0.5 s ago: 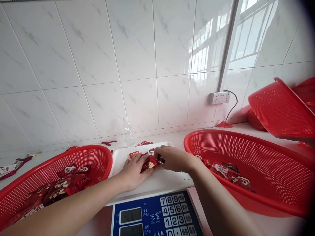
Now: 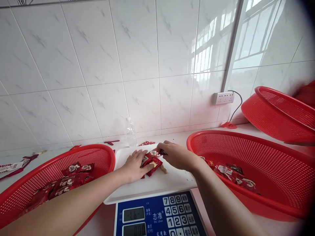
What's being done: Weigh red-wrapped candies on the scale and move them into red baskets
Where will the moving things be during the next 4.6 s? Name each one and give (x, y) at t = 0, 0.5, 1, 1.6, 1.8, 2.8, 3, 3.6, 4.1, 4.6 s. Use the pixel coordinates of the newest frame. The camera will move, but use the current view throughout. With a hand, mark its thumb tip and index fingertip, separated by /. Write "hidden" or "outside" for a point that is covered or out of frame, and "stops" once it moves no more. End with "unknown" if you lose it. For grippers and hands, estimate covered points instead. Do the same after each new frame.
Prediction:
red and black wrapped candy: (162, 152) (159, 152) (159, 154) (158, 147) (160, 146) (157, 153) (157, 153) (156, 154) (156, 154) (154, 150)
handful of red candy packets: (152, 164) (154, 167) (146, 171) stops
small orange-red candy: hidden hidden hidden hidden hidden (91, 179) (86, 175) (89, 183) (93, 173) (99, 159)
left hand: (154, 163)/(149, 152) (161, 169)/(156, 159) (143, 165)/(138, 150) (121, 149)/(122, 143) (101, 158)/(103, 157) (89, 185)/(94, 178) (88, 177)/(89, 175) (86, 181)/(93, 180) (95, 191)/(95, 193) (106, 150)/(108, 147)
right hand: (166, 155)/(157, 155) (163, 153)/(155, 155) (161, 155)/(155, 157) (159, 149)/(151, 148) (156, 149)/(150, 146) (151, 153)/(147, 151) (151, 153)/(148, 151) (150, 155)/(147, 153) (151, 154)/(147, 152) (152, 152)/(144, 145)

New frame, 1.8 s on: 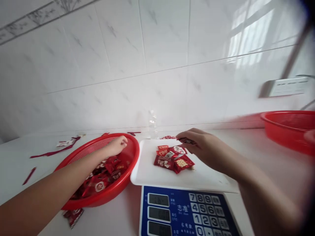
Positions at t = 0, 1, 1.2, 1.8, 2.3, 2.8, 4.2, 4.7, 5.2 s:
red and black wrapped candy: (187, 141) (183, 147) (184, 147) (182, 148) (182, 148) (180, 144) (183, 143) (187, 142) (176, 152)
small orange-red candy: hidden (119, 161) (115, 157) (117, 165) (122, 157) (128, 145) (164, 145) (173, 156) (173, 156)
left hand: (126, 145)/(128, 144) (117, 166)/(121, 161) (117, 160)/(118, 158) (115, 162)/(120, 162) (122, 172)/(122, 174) (133, 139)/(135, 136) (168, 145)/(165, 136) (165, 142)/(161, 134) (171, 146)/(171, 149)
right hand: (183, 143)/(175, 140) (177, 147)/(172, 144) (177, 147)/(172, 145) (176, 148)/(171, 146) (176, 148)/(172, 146) (178, 146)/(169, 138) (170, 144)/(173, 144) (181, 146)/(177, 138) (171, 160)/(161, 130)

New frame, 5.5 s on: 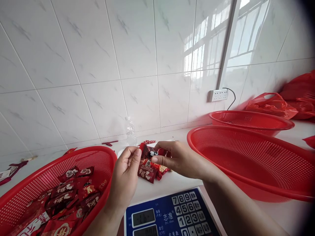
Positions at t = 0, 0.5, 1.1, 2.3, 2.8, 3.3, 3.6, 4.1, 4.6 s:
red and black wrapped candy: (149, 153) (151, 161) (151, 166) (119, 142) (108, 144) (103, 146) (102, 146) stops
handful of red candy packets: (152, 172) (152, 172) (152, 172) (154, 172) (151, 170) (154, 168) (155, 160) (196, 140) hidden
left hand: (140, 149)/(144, 154) (145, 152)/(147, 152) (147, 154)/(144, 173) (114, 140)/(120, 142) (99, 141)/(110, 142) (94, 143)/(106, 142) (92, 144)/(106, 144) (92, 145)/(105, 146) (91, 146)/(103, 147)
right hand: (149, 160)/(156, 159) (150, 169)/(157, 172) (155, 175)/(162, 180) (159, 170)/(148, 164) (145, 177)/(148, 156) (149, 166)/(146, 158) (150, 155)/(149, 149) (188, 137)/(191, 135) (206, 148)/(204, 143)

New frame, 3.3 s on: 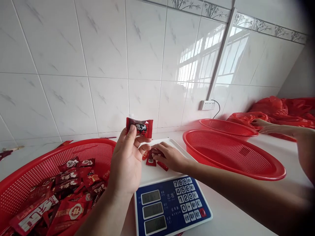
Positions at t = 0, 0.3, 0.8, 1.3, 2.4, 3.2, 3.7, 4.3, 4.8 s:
red and black wrapped candy: (139, 128) (140, 128) (140, 128) (140, 129) (142, 130) (149, 133) (156, 137) (163, 144) (159, 146)
peanut in shell: hidden hidden (171, 160) (171, 160) (171, 160) (171, 160) (174, 155) (189, 151) (197, 149)
handful of red candy packets: (159, 158) (160, 151) (193, 138) hidden hidden hidden hidden hidden (222, 161)
small red and white candy packets: (150, 158) (150, 158) (150, 158) (150, 158) (148, 150) (212, 157) stops
left hand: (135, 124)/(140, 126) (136, 125)/(141, 127) (136, 125)/(140, 128) (135, 126)/(139, 129) (139, 125)/(145, 128) (148, 130)/(151, 132) (155, 133)/(157, 135) (163, 137)/(167, 141) (153, 134)/(156, 146)
right hand: (155, 156)/(152, 150) (156, 148)/(155, 143) (187, 135)/(189, 134) (199, 146)/(198, 142) (142, 151)/(145, 148) (194, 142)/(193, 139) (174, 154)/(169, 155) (174, 145)/(166, 153) (165, 144)/(164, 158)

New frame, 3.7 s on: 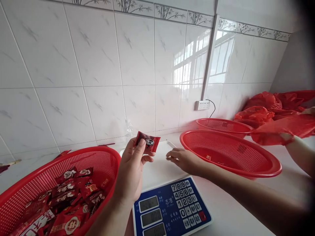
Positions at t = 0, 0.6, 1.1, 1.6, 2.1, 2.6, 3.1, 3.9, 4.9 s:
red and black wrapped candy: (148, 142) (156, 148) (153, 149) (158, 160) stops
peanut in shell: (169, 158) (185, 153) (194, 150) stops
long red packet with small candies: hidden hidden hidden hidden hidden hidden hidden (97, 177) (104, 178)
left hand: (145, 138)/(148, 140) (153, 142)/(158, 145) (144, 139)/(148, 151) (147, 142)/(146, 142) (163, 146)/(156, 143) (121, 151)/(119, 147) (106, 180)/(102, 179) (99, 182)/(92, 174) (108, 189)/(103, 174)
right hand: (170, 157)/(166, 158) (164, 149)/(158, 157) (156, 148)/(156, 163) (159, 155)/(167, 164) (159, 164)/(156, 164) (162, 156)/(155, 151) (162, 156)/(155, 152) stops

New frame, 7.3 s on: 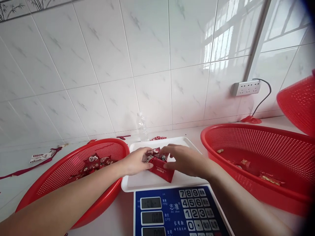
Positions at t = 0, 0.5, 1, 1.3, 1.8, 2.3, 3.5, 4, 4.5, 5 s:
small red candy with gold lettering: hidden hidden hidden hidden hidden hidden (104, 176) (111, 144) (161, 159) (161, 159)
left hand: (153, 166)/(153, 150) (151, 162)/(154, 160) (118, 146)/(120, 146) (106, 181)/(106, 173) (110, 168)/(107, 166) (102, 188)/(97, 184) (103, 188)/(101, 185) (118, 145)/(117, 145) (153, 147)/(158, 139) (162, 154)/(164, 143)
right hand: (167, 164)/(159, 158) (176, 164)/(163, 167) (170, 158)/(163, 163) (168, 155)/(161, 153) (168, 156)/(162, 153) (167, 157)/(162, 153) (167, 157)/(162, 152) (169, 156)/(164, 150) (173, 155)/(166, 147) (171, 157)/(165, 151)

